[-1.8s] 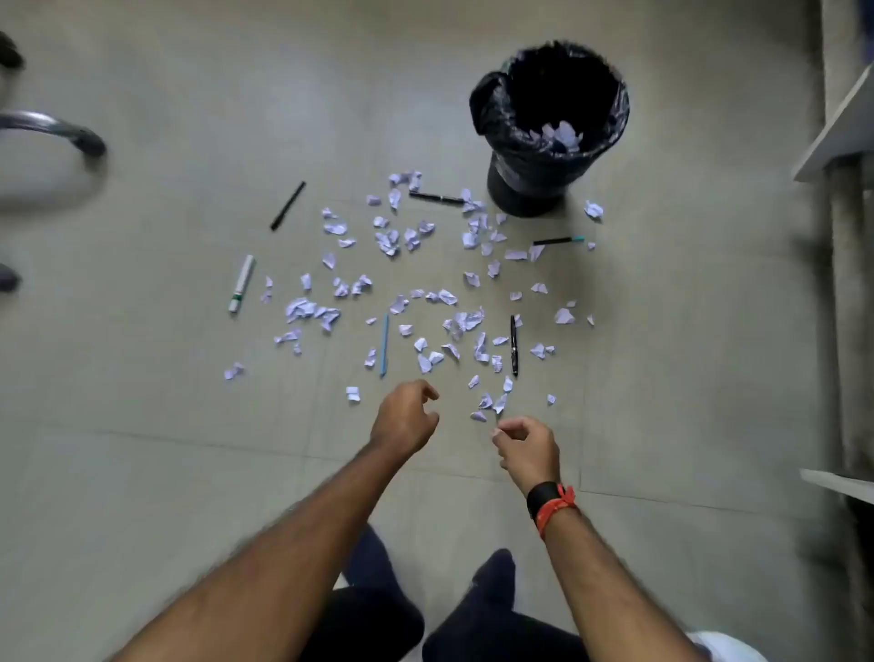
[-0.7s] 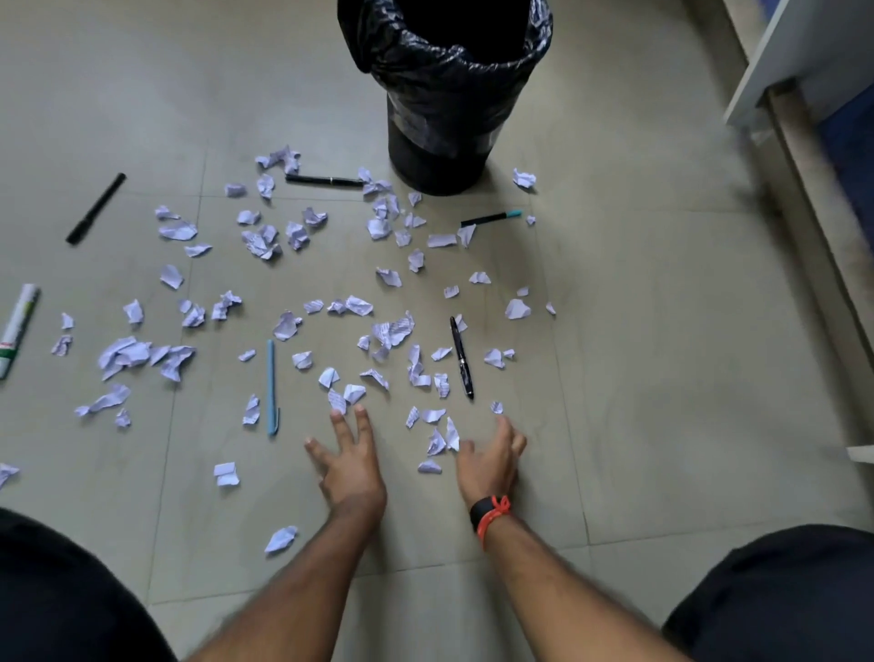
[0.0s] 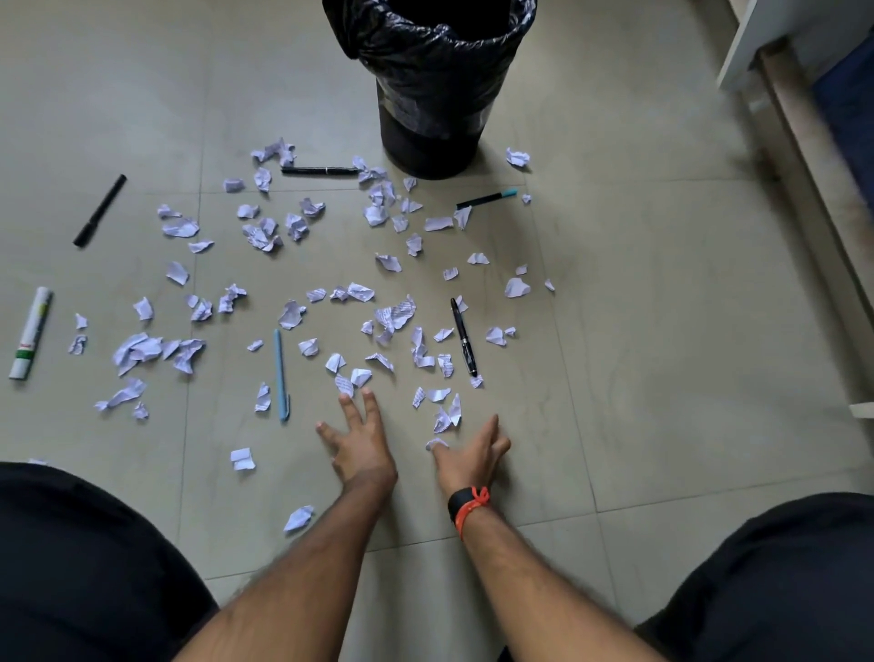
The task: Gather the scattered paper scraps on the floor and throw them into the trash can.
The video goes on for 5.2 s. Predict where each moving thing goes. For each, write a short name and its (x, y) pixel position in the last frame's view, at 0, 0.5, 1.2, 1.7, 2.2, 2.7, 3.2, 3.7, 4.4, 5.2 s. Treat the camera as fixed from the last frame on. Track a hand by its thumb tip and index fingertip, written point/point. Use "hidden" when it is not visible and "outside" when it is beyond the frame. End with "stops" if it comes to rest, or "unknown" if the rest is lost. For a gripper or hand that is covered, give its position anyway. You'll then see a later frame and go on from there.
pile of white paper scraps: (396, 328) (405, 345) (400, 351) (389, 326) (389, 309) (391, 299) (389, 303) (390, 303) (389, 297) (394, 282)
left hand: (385, 465)/(364, 389) (398, 470)/(362, 389) (387, 401)/(351, 347) (396, 417)/(318, 360) (405, 394)/(321, 354) (415, 380)/(337, 332) (412, 382)/(337, 333) (414, 382)/(335, 332) (413, 382)/(335, 334) (400, 339)/(363, 270)
right hand: (436, 447)/(490, 418) (440, 404)/(485, 375) (421, 415)/(454, 393) (406, 361)/(427, 332) (489, 315)/(506, 301) (489, 292)/(501, 270) (480, 301)/(490, 279) (444, 299)/(443, 246) (460, 256)/(468, 239) (471, 254)/(447, 231)

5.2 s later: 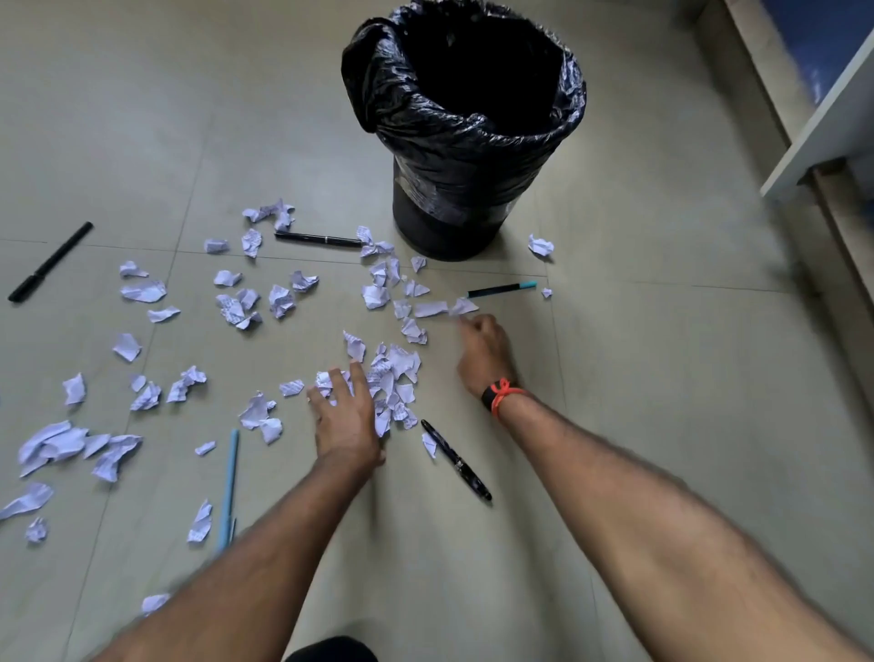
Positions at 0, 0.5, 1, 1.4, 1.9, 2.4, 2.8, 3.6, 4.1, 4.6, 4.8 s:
pile of white paper scraps: (386, 381) (389, 385) (389, 385) (390, 384) (378, 365) (369, 368) (371, 371) (359, 394) (359, 394) (355, 387) (359, 381)
left hand: (385, 454)/(351, 365) (376, 449)/(345, 371) (377, 451)/(345, 367) (378, 449)/(345, 367) (365, 401)/(331, 348) (314, 372)/(321, 322) (311, 378)/(318, 320) (239, 214)/(291, 192) (219, 242)/(242, 216) (302, 310)/(301, 282) (317, 291)/(312, 258)
right hand: (480, 356)/(455, 323) (546, 322)/(534, 315) (562, 291)/(549, 263) (449, 361)/(435, 341) (419, 323)/(397, 298) (398, 264)/(380, 248) (396, 270)/(376, 259) (369, 308)/(340, 273) (371, 308)/(341, 279) (374, 311)/(338, 282) (414, 318)/(378, 289)

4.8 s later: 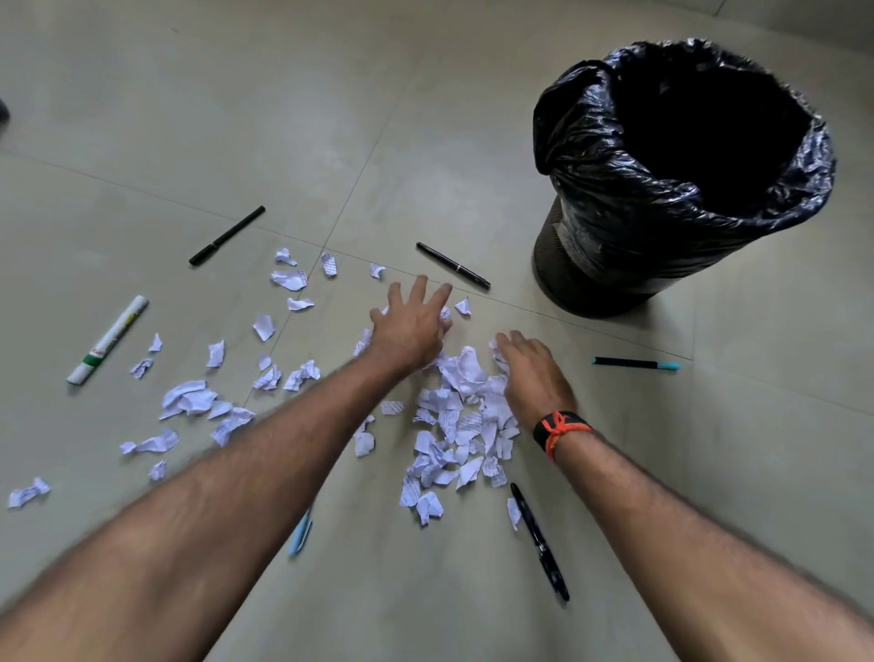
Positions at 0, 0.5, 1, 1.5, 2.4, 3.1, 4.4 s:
pile of white paper scraps: (459, 423) (460, 433) (439, 418) (441, 414) (441, 413) (433, 405) (417, 438)
glossy black click pen: (539, 542) (539, 542) (539, 542) (539, 542) (550, 558) (549, 519) (549, 519)
left hand: (441, 319)/(444, 284) (463, 398)/(463, 359) (423, 518)/(378, 426) (442, 515)/(401, 473) (458, 478)/(448, 502) (399, 486)/(364, 462) outside/(70, 634)
right hand: (532, 373)/(501, 331) (484, 399)/(512, 367) (505, 377)/(512, 350) (534, 447)/(532, 444) (489, 495)/(522, 418) (431, 485)/(463, 426) (237, 544)/(221, 558)

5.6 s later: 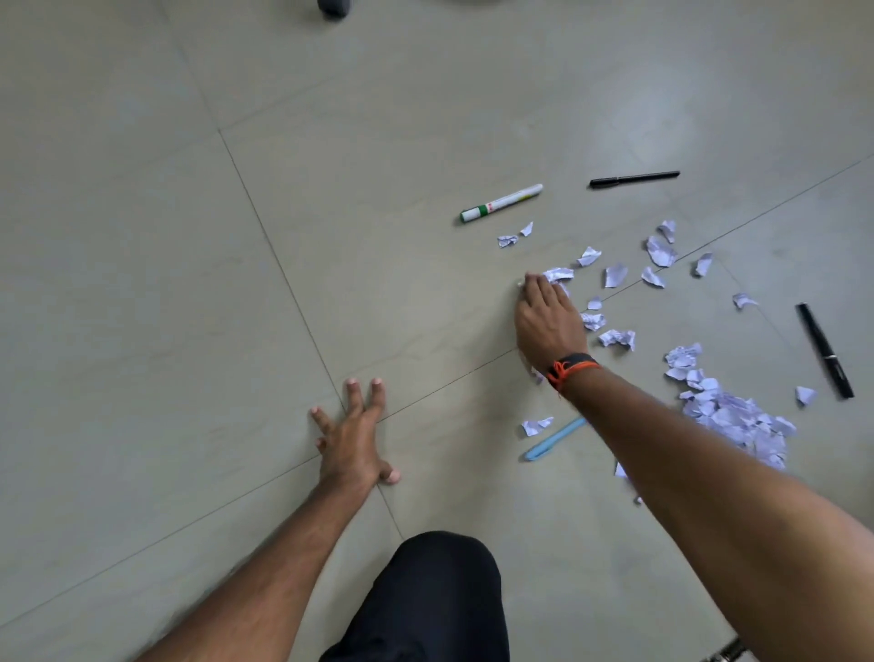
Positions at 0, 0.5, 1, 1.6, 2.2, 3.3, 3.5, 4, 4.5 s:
pile of white paper scraps: (731, 416) (731, 416) (731, 416) (731, 416) (731, 416) (742, 424) (757, 414) (743, 429) (714, 418)
left hand: (395, 474)/(375, 379) (452, 412)/(438, 324) (495, 381)/(501, 292) (496, 381)/(503, 290) (494, 381)/(504, 290) (496, 381)/(505, 290) (498, 382)/(506, 293) (495, 384)/(502, 290) (493, 385)/(497, 289)
right hand: (539, 321)/(538, 301) (524, 261)/(532, 231) (552, 260)/(566, 236) (631, 257)/(639, 242) (731, 284)/(757, 278) (613, 300)/(612, 289) (520, 308)/(516, 296) (609, 307)/(606, 278) (618, 350)/(607, 324)

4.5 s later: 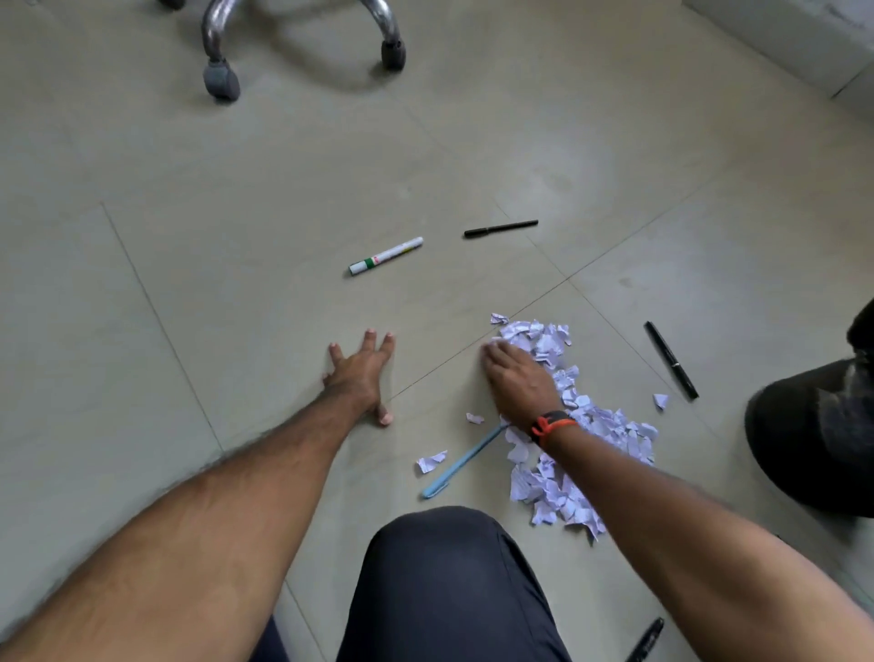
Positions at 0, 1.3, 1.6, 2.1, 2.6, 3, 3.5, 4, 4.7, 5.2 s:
pile of white paper scraps: (574, 430) (577, 439) (582, 441) (581, 442) (579, 442) (578, 455) stops
handful of white paper scraps: hidden hidden hidden hidden (587, 432) (627, 417) outside outside outside hidden
left hand: (390, 426)/(388, 333) (543, 404)/(528, 317) (548, 433)/(562, 345) (546, 459)/(562, 372) (534, 418)/(549, 407) (587, 391)/(595, 370) outside outside (843, 398)/(872, 393) (520, 349)/(535, 313)
right hand: (502, 379)/(491, 356) (599, 487)/(681, 452) (588, 489)/(659, 430) (581, 508)/(641, 431) (618, 481)/(607, 453) (660, 453)/(650, 422) outside outside outside (665, 436)/(675, 414)

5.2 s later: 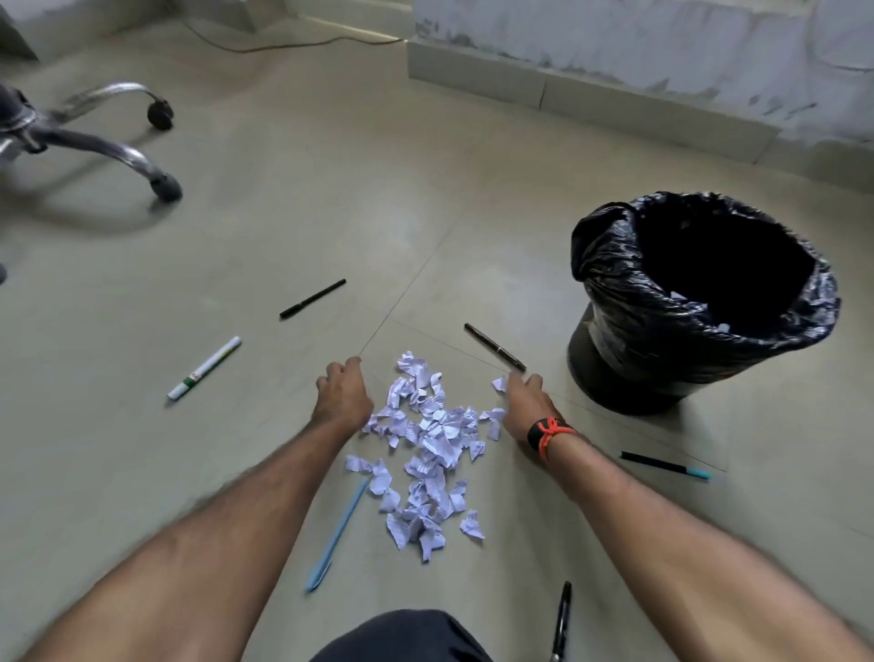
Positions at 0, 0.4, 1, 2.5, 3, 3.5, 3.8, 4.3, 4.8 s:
pile of white paper scraps: (427, 453) (428, 450) (425, 457) (440, 492) (440, 492) (440, 492) (440, 492) (422, 487) (418, 476)
handful of white paper scraps: hidden hidden (435, 426) (698, 240) (708, 309) (708, 309) (708, 309) hidden hidden
left hand: (348, 398)/(355, 360) (402, 397)/(406, 358) (402, 439)/(428, 395) (651, 268)/(636, 255) (673, 242)/(675, 207) (622, 235)/(630, 225) (457, 350)/(463, 341) (382, 500)/(360, 424) (402, 482)/(374, 421)
right hand: (505, 414)/(508, 391) (469, 416)/(472, 404) (434, 459)/(450, 405) (698, 257)/(716, 269) (737, 270)/(750, 249) (699, 287)/(698, 284) (515, 400)/(517, 389) (454, 517)/(465, 450) (418, 573)/(465, 457)

